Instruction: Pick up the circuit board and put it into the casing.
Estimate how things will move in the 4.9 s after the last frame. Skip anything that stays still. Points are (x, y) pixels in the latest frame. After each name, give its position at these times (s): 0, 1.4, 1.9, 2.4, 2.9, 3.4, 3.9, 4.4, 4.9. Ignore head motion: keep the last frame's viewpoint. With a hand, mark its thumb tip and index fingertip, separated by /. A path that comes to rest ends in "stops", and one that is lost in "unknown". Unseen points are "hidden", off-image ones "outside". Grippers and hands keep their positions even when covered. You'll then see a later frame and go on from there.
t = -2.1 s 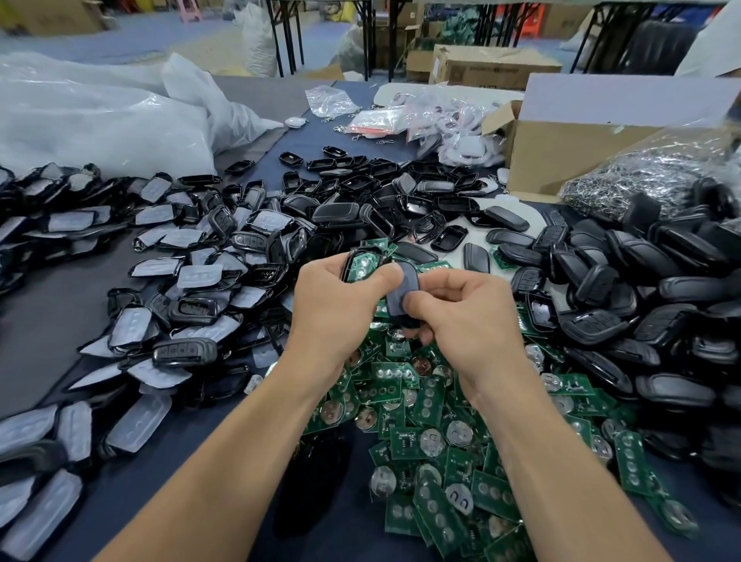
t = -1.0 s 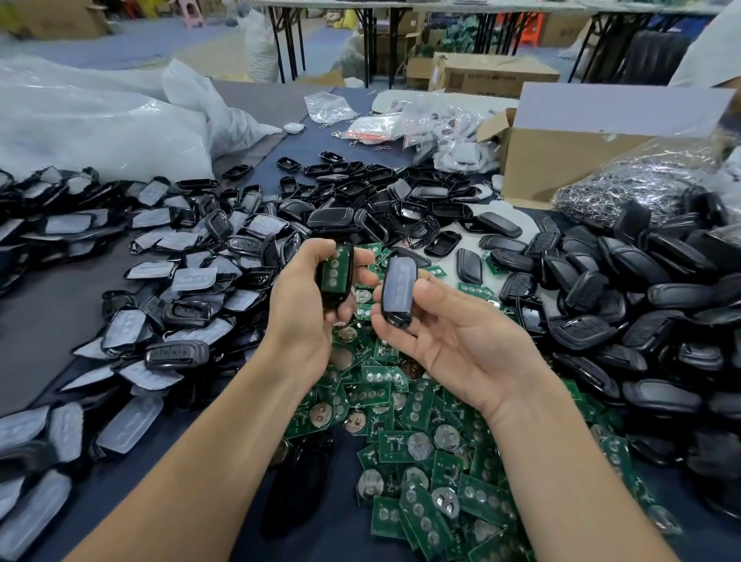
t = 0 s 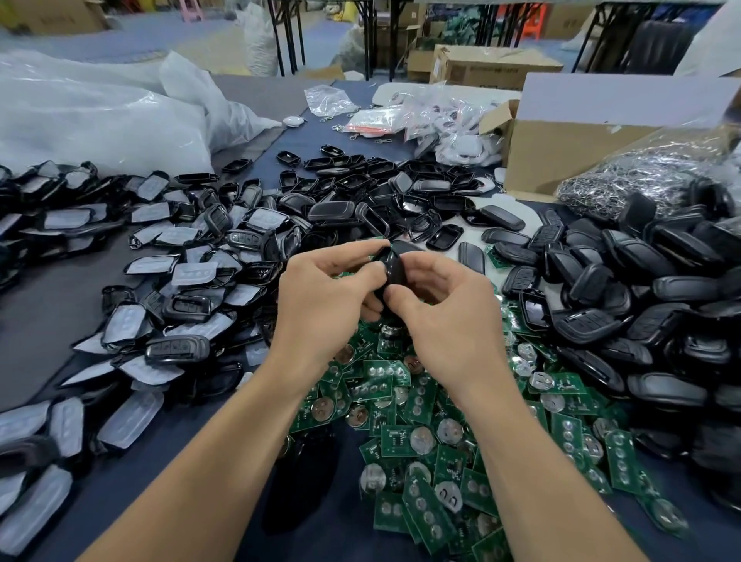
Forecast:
black key fob casing with circuit board: (383, 273) (395, 276) (395, 272) (393, 276) (399, 287) (402, 297) (397, 293) (394, 276) (380, 285)
key fob cover with grey button pad: (394, 273) (404, 277) (402, 272) (402, 277) (406, 285) (405, 295) (400, 292) (400, 273) (384, 285)
left hand: (377, 269)/(388, 243) (402, 293)/(399, 248) (399, 282)/(398, 247) (395, 283)/(394, 248) (402, 301)/(397, 260) (381, 279)/(393, 273) (392, 280)/(408, 265) (395, 241)/(417, 265) (350, 226)/(396, 256)
right hand: (388, 290)/(390, 263) (385, 302)/(398, 257) (390, 305)/(401, 259) (395, 307)/(400, 262) (386, 309)/(392, 269) (397, 309)/(380, 274) (399, 298)/(394, 281) (396, 282)/(395, 267) (386, 295)/(383, 285)

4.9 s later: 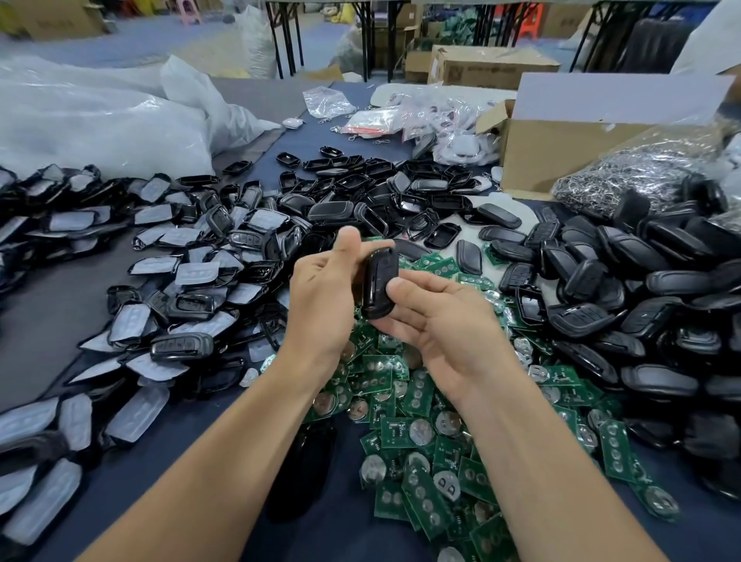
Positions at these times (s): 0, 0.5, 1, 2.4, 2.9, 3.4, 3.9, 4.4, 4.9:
black key fob casing: hidden hidden (336, 235) (347, 244) (361, 262) (366, 272) (379, 264) (386, 272) (386, 274)
green circuit board: hidden hidden hidden (384, 283) (424, 261) (394, 268) (382, 281) (392, 281) (393, 279)
left hand: (349, 224)/(394, 253) (266, 213)/(305, 224) (230, 226)/(258, 231) (333, 221)/(355, 237) (342, 235)/(375, 246) (365, 245)/(386, 268) (362, 264)/(383, 270) (371, 273)/(387, 266) (371, 275)/(386, 268)
right hand: (385, 291)/(382, 281) (424, 250)/(413, 240) (345, 247)/(339, 243) (391, 281)/(391, 281) (404, 264)/(409, 256) (395, 268)/(395, 253) (385, 281)/(403, 281) (395, 272)/(410, 278) (394, 270)/(411, 275)

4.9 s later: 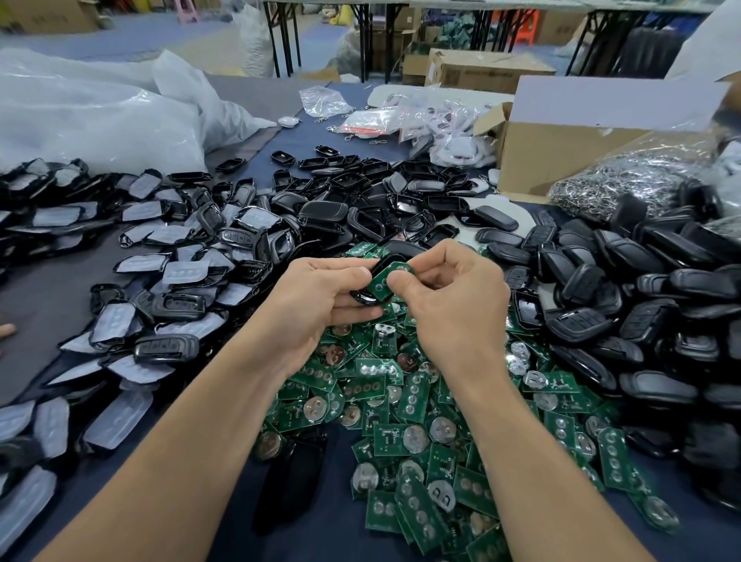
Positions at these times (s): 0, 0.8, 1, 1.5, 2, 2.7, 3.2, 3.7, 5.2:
black key fob casing: (381, 276) (392, 271) (397, 269) (322, 238) (150, 228) (286, 233) (354, 289) (348, 295) (375, 280)
green circuit board: (388, 280) (395, 275) (398, 272) (325, 240) (151, 226) (286, 232) (354, 287) (348, 294) hidden
key fob cover with grey button pad: hidden hidden hidden hidden hidden (364, 279) (381, 279) stops
left hand: (365, 277)/(381, 270) (383, 289)/(382, 266) (386, 290)/(394, 261) (332, 252)/(338, 217) (148, 239)/(133, 199) (293, 237)/(290, 217) (363, 287)/(384, 252) (362, 261)/(376, 284) (368, 266)/(377, 246)
right hand: (389, 272)/(406, 277) (388, 268)/(414, 259) (393, 271)/(408, 263) (375, 292)/(363, 270) (228, 281)/(247, 286) (364, 302)/(375, 288) (383, 299)/(395, 285) (384, 299)/(395, 290) (378, 296)/(375, 274)

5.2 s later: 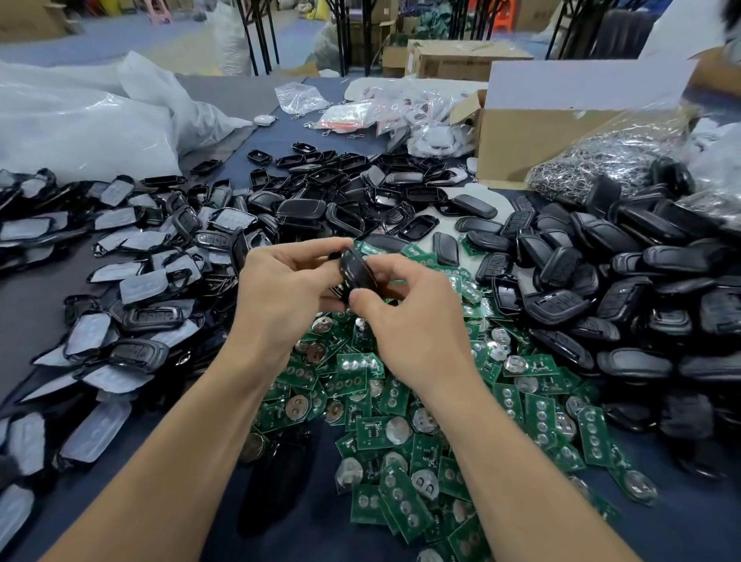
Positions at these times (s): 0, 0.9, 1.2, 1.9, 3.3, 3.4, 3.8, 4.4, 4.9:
black key fob casing: (352, 276) (363, 269) (366, 281) (371, 277) (620, 116) hidden hidden hidden hidden
key fob cover with grey button pad: (360, 275) (370, 267) (371, 280) (375, 275) (624, 116) hidden hidden hidden hidden
left hand: (345, 261)/(352, 241) (348, 269)/(362, 243) (346, 256)/(366, 250) (363, 261)/(375, 252) (316, 223)/(354, 229) (327, 232)/(353, 232) (346, 260)/(362, 249) (341, 270)/(363, 254) (347, 266)/(364, 252)
right hand: (356, 291)/(352, 269) (371, 287)/(360, 240) (370, 297)/(349, 246) (376, 272)/(372, 257) (551, 174)/(522, 155) (500, 188)/(507, 162) (447, 274)/(427, 247) (449, 278)/(427, 268) (432, 251)/(423, 236)

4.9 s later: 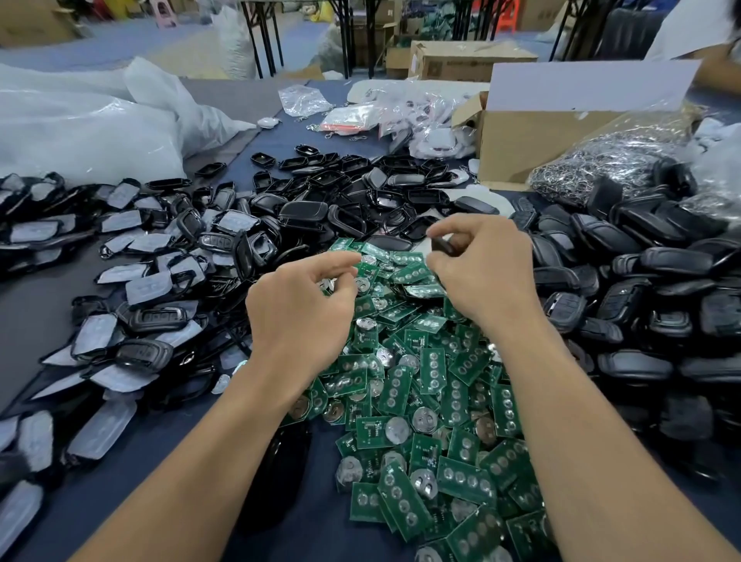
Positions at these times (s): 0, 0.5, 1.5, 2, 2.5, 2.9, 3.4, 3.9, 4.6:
black key fob casing: (443, 246) (355, 269) (348, 276) (347, 275) (345, 274) (333, 264) (332, 258) (339, 267) (347, 262)
black key fob casing: hidden hidden (431, 283) (429, 278) (444, 294) (412, 347) stops
green circuit board: hidden hidden hidden hidden hidden hidden hidden (417, 300) (411, 271)
left hand: (348, 267)/(364, 254) (354, 272)/(362, 221) (341, 270)/(359, 258) (340, 270)/(358, 259) (341, 267)/(359, 257) (330, 262)/(344, 248) (327, 266)/(325, 254) (338, 257)/(341, 242) (349, 266)/(353, 244)
right hand: (432, 253)/(423, 238) (442, 244)/(419, 236) (419, 291)/(426, 281) (398, 272)/(434, 296) (460, 253)/(454, 277) (412, 285)/(411, 285) (421, 307)/(417, 301) (435, 292)/(402, 291) (420, 270)/(426, 253)

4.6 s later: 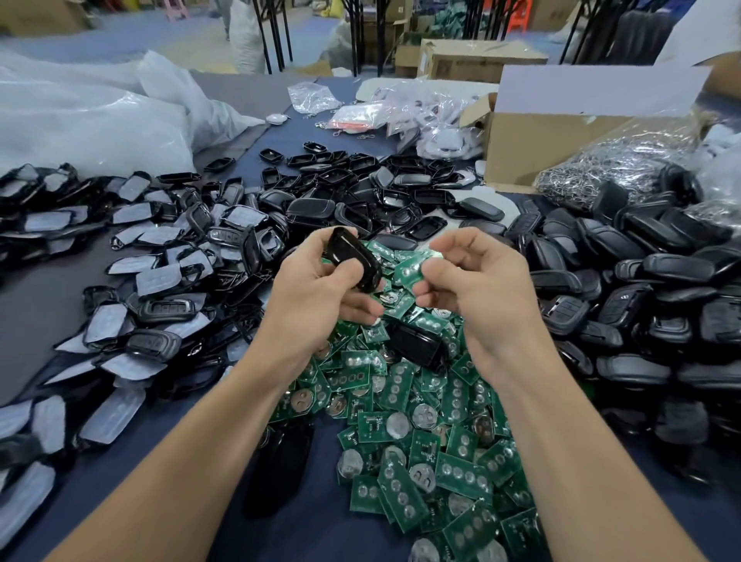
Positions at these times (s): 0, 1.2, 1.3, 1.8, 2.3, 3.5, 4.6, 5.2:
black key fob casing: (353, 260) (380, 282) (382, 281) (382, 284) (385, 281) (185, 233) (209, 218) (160, 222)
green circuit board: (416, 270) (392, 296) (393, 295) (390, 293) (389, 289) (184, 229) (210, 218) (160, 221)
left hand: (354, 263)/(359, 242) (366, 277)/(390, 269) (367, 274)/(390, 266) (368, 280)/(394, 278) (377, 295)/(382, 276) (178, 232)/(181, 235) (203, 219)/(203, 218) (154, 225)/(156, 225)
right hand: (424, 270)/(430, 253) (397, 278)/(399, 270) (396, 277)/(400, 271) (396, 282)/(399, 274) (390, 279)/(404, 272) (317, 248)/(287, 229) (277, 305)/(287, 306) (242, 316)/(248, 304)

